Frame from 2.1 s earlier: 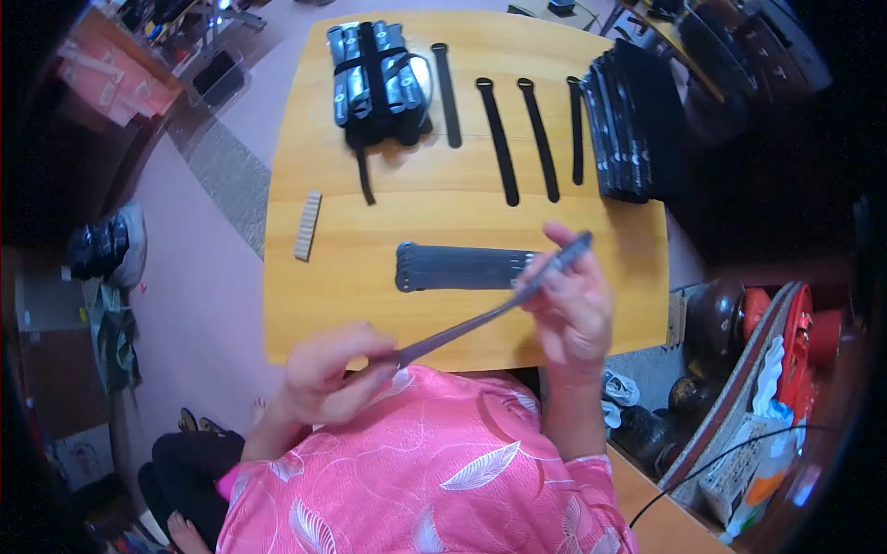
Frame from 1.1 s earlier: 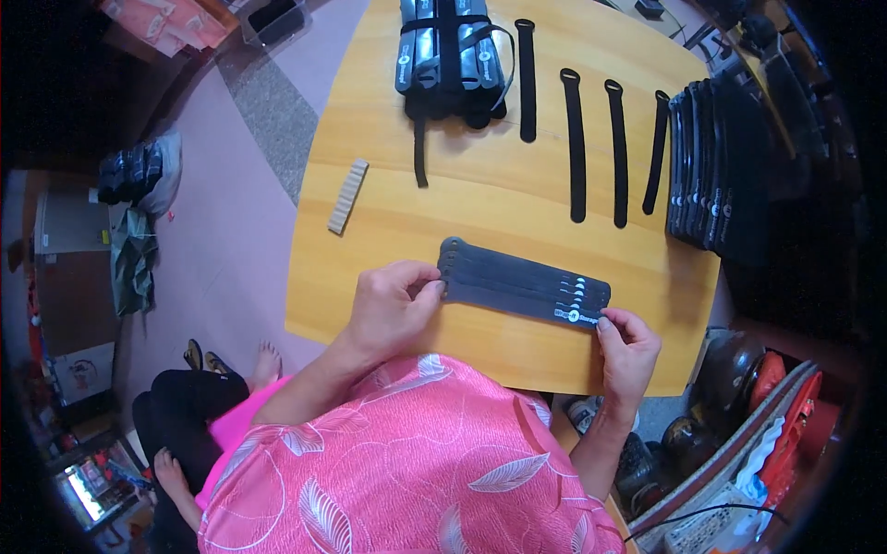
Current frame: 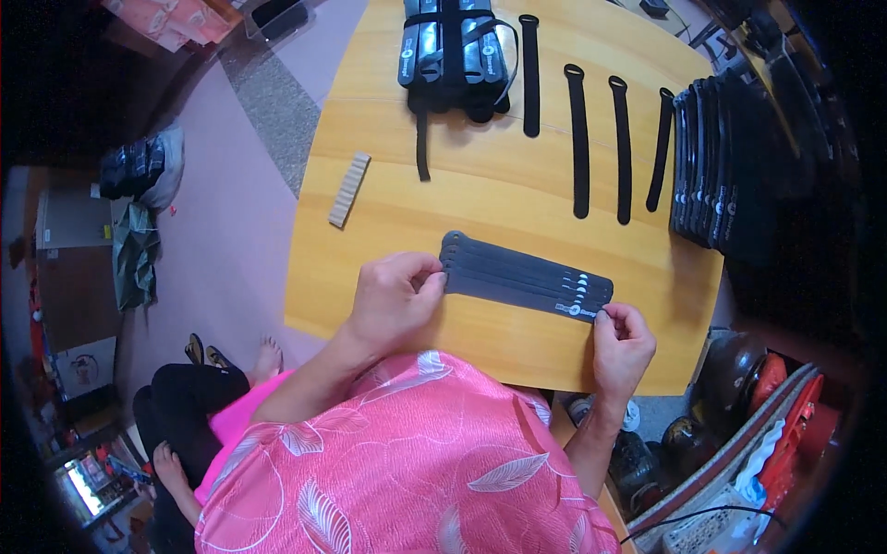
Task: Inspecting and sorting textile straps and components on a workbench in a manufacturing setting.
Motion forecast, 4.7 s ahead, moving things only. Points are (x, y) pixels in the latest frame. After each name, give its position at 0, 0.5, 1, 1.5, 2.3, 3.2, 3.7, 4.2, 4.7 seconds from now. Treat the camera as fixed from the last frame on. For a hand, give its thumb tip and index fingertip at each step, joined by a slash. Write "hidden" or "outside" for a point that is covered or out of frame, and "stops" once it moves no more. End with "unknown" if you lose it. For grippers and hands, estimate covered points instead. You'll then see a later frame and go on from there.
black hook-and-loop strap: (581, 140) (581, 140) (581, 140) (581, 140) (581, 140) (597, 115) (466, 356) (487, 352) (509, 331)
left hand: (438, 278)/(436, 272) (436, 273)/(434, 269) (433, 272)/(421, 272) (442, 306)/(456, 278) (440, 327)/(455, 281) (406, 297)/(403, 256) (393, 288)/(443, 297) (419, 333)/(425, 299) (422, 316)/(427, 309)
right hand: (604, 313)/(605, 310) (603, 312)/(603, 308) (600, 313)/(608, 313) (497, 328)/(525, 288) (628, 304)/(621, 289) (614, 190)/(610, 179) (522, 381)/(525, 362) (557, 385)/(558, 356) (589, 359)/(586, 348)

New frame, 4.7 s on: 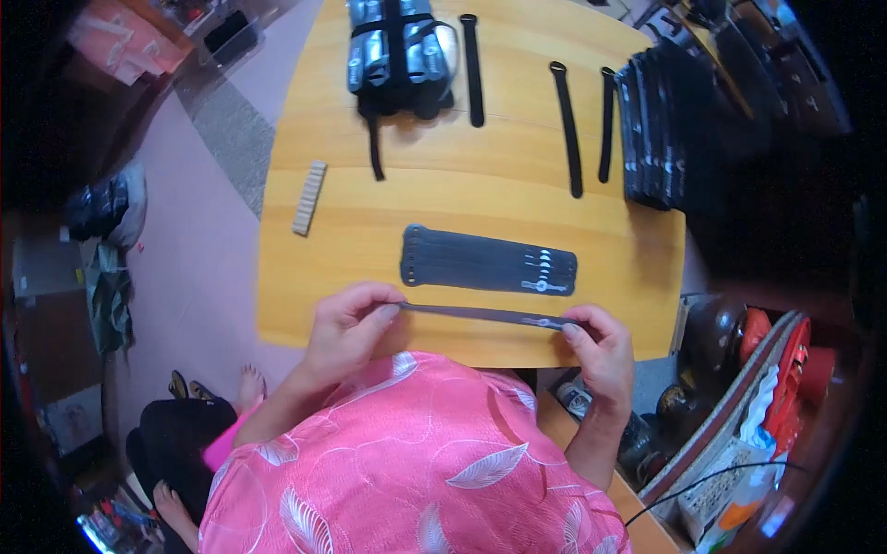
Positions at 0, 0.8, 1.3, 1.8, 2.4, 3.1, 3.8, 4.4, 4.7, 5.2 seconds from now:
black hook-and-loop strap: (482, 314) (490, 290) stops
black hook-and-loop strap: (473, 69) (473, 69) (473, 69) (473, 69) (473, 69) (473, 69) (473, 69) (483, 57) (530, 116) (450, 335)
left hand: (395, 311)/(399, 304) (406, 283)/(403, 274) (401, 281)/(401, 276) (409, 282)/(404, 272) (401, 281)/(400, 272) (396, 288)/(385, 271) (458, 332)/(455, 265) (424, 296)/(406, 246) (414, 292)/(393, 240) (399, 332)/(405, 272)
right hand: (566, 334)/(562, 324) (576, 298)/(575, 292) (571, 297)/(571, 292) (576, 298)/(577, 292) (573, 298)/(572, 294) (565, 300)/(579, 282) (540, 304)/(568, 256) (495, 111)/(512, 113) (547, 194)/(547, 194) (511, 383)/(502, 373)

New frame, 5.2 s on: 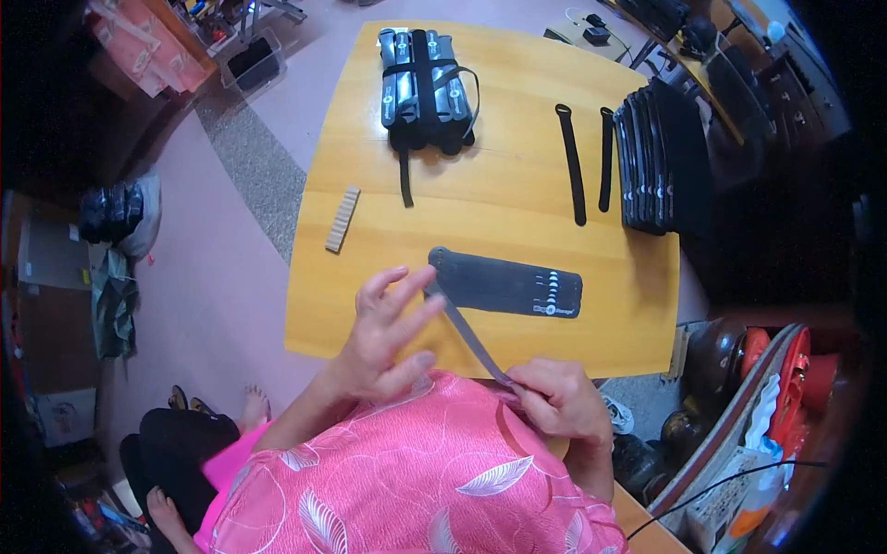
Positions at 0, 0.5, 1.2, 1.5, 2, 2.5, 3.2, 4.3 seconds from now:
black hook-and-loop strap: (471, 341) (461, 332) (498, 324) (497, 316) (501, 318) (498, 316) (500, 317) (504, 312)
left hand: (422, 342)/(431, 286) (403, 318)/(408, 306) (415, 325)/(420, 321) (420, 312)/(419, 309) (425, 310)/(422, 307) (420, 309)/(415, 307) (428, 305)/(420, 304) (477, 311)/(461, 247)
right hand: (524, 390)/(515, 381) (520, 369)/(518, 359) (579, 331)/(572, 326) (576, 321)/(575, 317) (578, 323)/(577, 319) (574, 325)/(574, 319) (576, 323)/(578, 319) (466, 313)/(482, 265)

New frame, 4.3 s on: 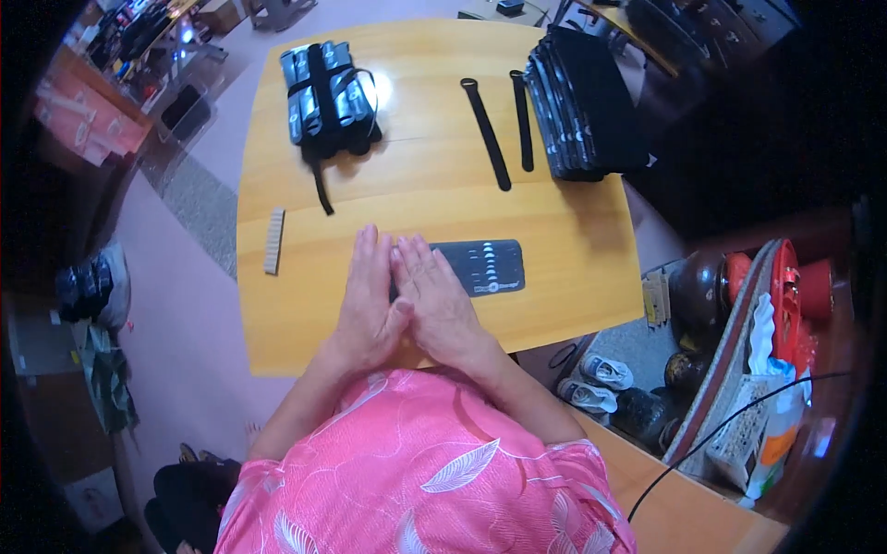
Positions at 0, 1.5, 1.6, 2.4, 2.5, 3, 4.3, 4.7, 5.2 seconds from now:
black hook-and-loop strap: (488, 133) (399, 346) (401, 346) (440, 316) (439, 311) (441, 298) stops
left hand: (411, 297)/(386, 238) (363, 330)/(363, 318) (366, 334)/(368, 331) (368, 331)/(369, 324) (368, 327)/(369, 320) (372, 313)/(367, 310) (373, 309)/(366, 306) (373, 311)/(365, 306) (365, 308)/(357, 309)
right hand: (409, 302)/(412, 251) (463, 351)/(446, 340) (467, 357)/(451, 347) (535, 312)/(527, 300) (535, 306)/(529, 297) (532, 292)/(530, 286) (533, 292)/(532, 288) (533, 291)/(531, 287) (529, 292)/(535, 280)

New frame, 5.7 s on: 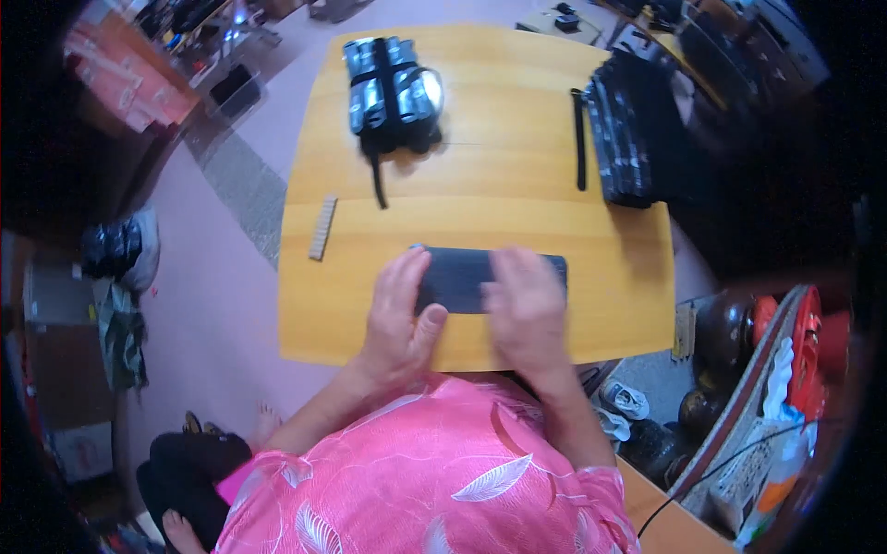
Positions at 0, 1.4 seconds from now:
black hook-and-loop strap: (579, 138) (552, 114)
left hand: (447, 313)/(422, 257) (463, 311)/(449, 264)
right hand: (495, 289)/(506, 258) (557, 149)/(556, 142)

